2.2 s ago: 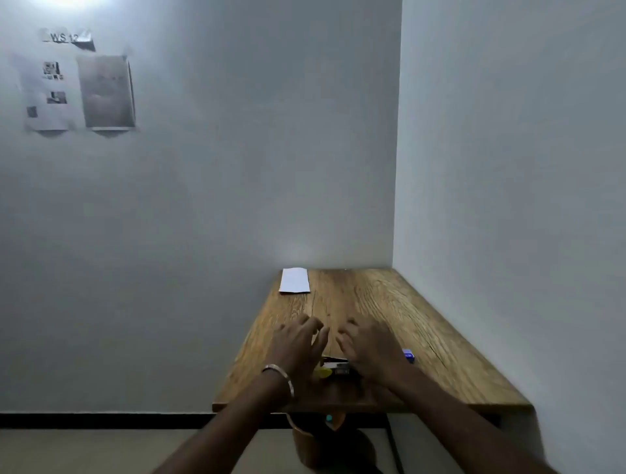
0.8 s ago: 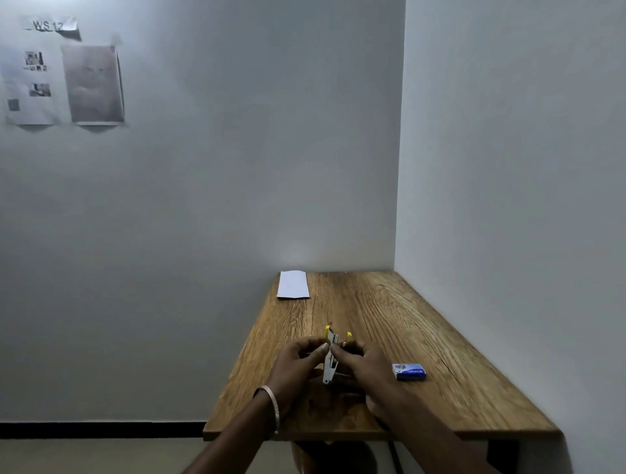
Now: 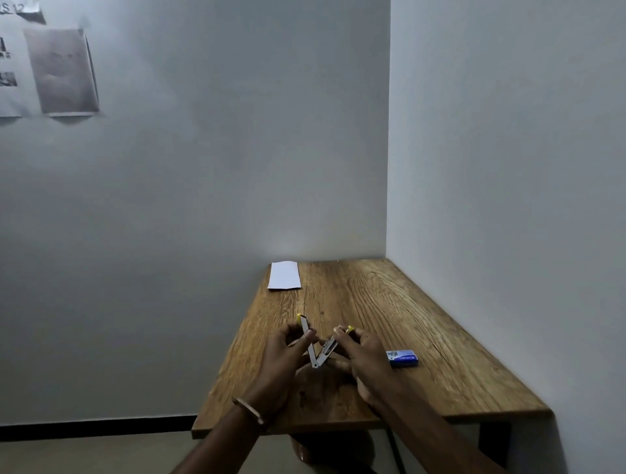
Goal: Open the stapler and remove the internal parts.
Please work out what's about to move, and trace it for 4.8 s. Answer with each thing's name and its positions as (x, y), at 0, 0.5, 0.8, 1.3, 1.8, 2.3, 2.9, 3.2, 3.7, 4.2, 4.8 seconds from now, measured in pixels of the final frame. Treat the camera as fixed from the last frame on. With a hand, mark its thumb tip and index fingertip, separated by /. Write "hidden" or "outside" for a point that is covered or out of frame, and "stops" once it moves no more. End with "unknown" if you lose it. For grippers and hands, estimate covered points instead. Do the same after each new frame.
left hand: (311, 331)/(314, 330) (295, 341)/(289, 329) (299, 347)/(295, 338) (302, 354)/(303, 347) (330, 345)/(339, 339) (329, 345)/(340, 338) (326, 342)/(333, 337) (309, 341)/(315, 336) (322, 350)/(323, 342) (322, 351)/(322, 344) (322, 345)/(321, 337)
right hand: (335, 329)/(329, 335) (340, 326)/(339, 317) (343, 333)/(341, 326) (346, 342)/(347, 338) (341, 349)/(339, 345) (345, 346)/(343, 341) (346, 344)/(344, 340) (348, 343)/(346, 339) (352, 338)/(347, 327) (354, 346)/(342, 341) (356, 324)/(351, 320)

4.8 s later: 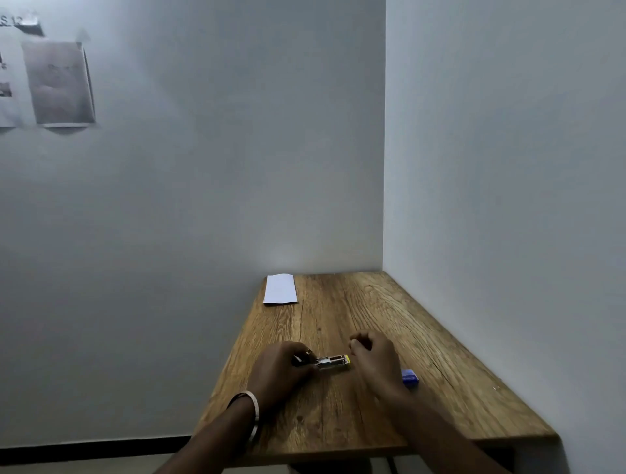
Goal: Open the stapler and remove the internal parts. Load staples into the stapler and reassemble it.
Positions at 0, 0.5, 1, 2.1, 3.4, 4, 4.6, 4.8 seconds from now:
yellow and metal stapler: (317, 364) (320, 352) (323, 339) (318, 367) (304, 372) stops
blue staple box: (408, 378) (408, 378) (408, 378) (408, 378) (376, 381) stops

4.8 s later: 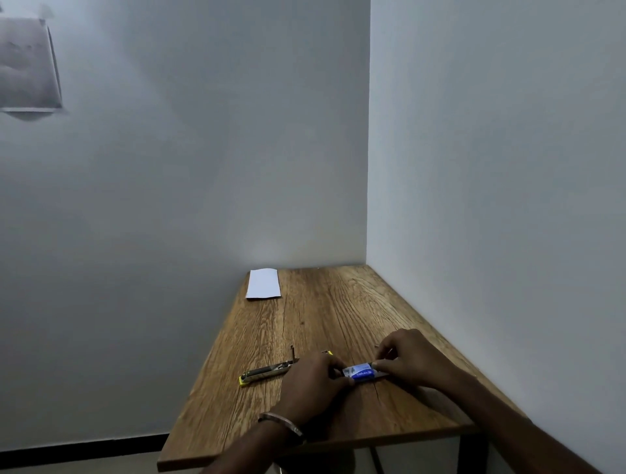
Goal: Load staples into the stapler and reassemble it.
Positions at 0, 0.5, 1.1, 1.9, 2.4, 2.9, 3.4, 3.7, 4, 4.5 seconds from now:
small strip of staples: hidden hidden hidden (372, 346) (332, 337) hidden hidden hidden hidden hidden
left hand: (354, 374)/(350, 361) (353, 374)/(349, 360) (354, 375)/(348, 363) (353, 376)/(344, 352) (281, 336)/(279, 331) (283, 364)/(282, 354) stops
right hand: (371, 364)/(373, 359) (369, 365)/(373, 360) (373, 357)/(374, 358) (374, 342)/(368, 343) (336, 339)/(328, 330) (311, 350)/(305, 346) (310, 356)/(305, 350) (308, 358)/(304, 352) (308, 357)/(303, 352) (316, 355)/(309, 355)

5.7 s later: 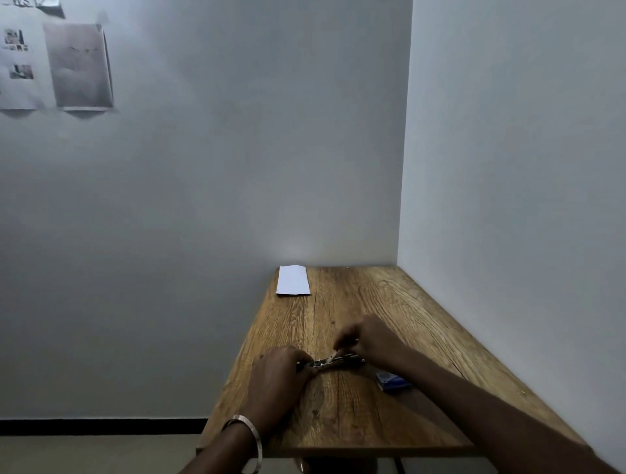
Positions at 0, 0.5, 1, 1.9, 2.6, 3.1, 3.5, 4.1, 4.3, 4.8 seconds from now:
yellow and metal stapler: (319, 365) (319, 364) (321, 364) (330, 356) (341, 344) (352, 339) (352, 338) (374, 319) (399, 329) (397, 329)
left hand: (317, 362)/(316, 356) (318, 362)/(316, 356) (317, 364)/(315, 354) (335, 339)/(331, 315) (351, 351)/(347, 342) (359, 343)/(360, 333) (358, 345)/(357, 332) (341, 332)/(345, 339) (345, 357)/(345, 347) (347, 371)/(344, 357)
right hand: (341, 348)/(336, 344) (346, 356)/(343, 352) (359, 354)/(348, 332) (362, 360)/(357, 352) (357, 338)/(358, 347) (357, 308)/(339, 328) (356, 309)/(339, 324) (374, 286)/(357, 300) (371, 299)/(370, 302) (384, 337)/(382, 313)

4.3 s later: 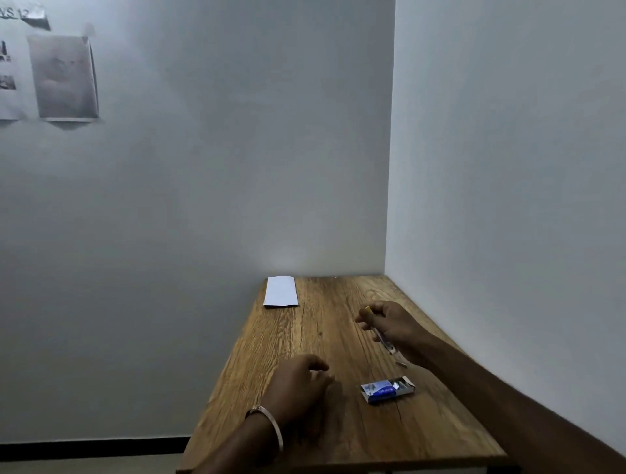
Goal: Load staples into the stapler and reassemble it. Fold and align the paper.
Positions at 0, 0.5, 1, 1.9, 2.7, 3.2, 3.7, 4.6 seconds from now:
white paper: (281, 291) (281, 291) (281, 291) (281, 291) (281, 291) (281, 292) (280, 311) (283, 362)
left hand: (330, 369)/(330, 359) (332, 384)/(330, 369) (333, 384)/(330, 369) (307, 347)/(302, 329) (275, 307)/(267, 296) (273, 312)/(268, 318) (267, 331)/(261, 336) (269, 391)/(269, 380)
right hand: (356, 310)/(356, 313) (371, 347)/(368, 324) (371, 353)/(369, 329) (327, 338)/(327, 309) (283, 309)/(287, 295) (288, 312)/(290, 308) (291, 335)/(299, 344) (303, 394)/(297, 385)

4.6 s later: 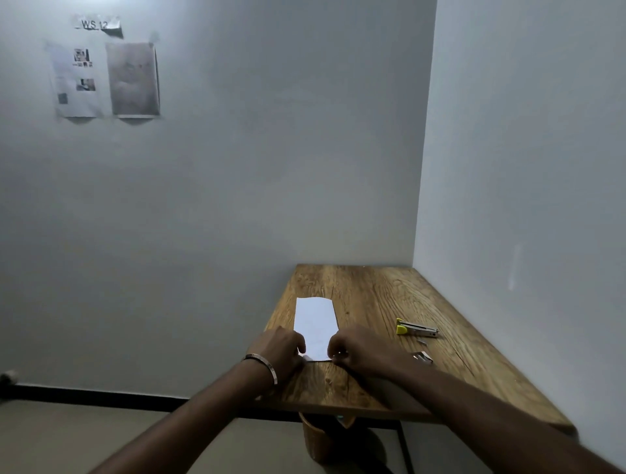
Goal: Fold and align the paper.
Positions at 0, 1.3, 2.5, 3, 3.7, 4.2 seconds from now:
left hand: (303, 351)/(303, 344) (303, 346)/(304, 349) (298, 339)/(297, 340) (298, 344)/(297, 335) (298, 346)/(306, 344) (291, 345)/(294, 333)
right hand: (333, 356)/(328, 349) (343, 351)/(336, 346) (337, 338)/(345, 343) (336, 342)/(339, 340) (336, 347)/(329, 342) (339, 352)/(346, 338)

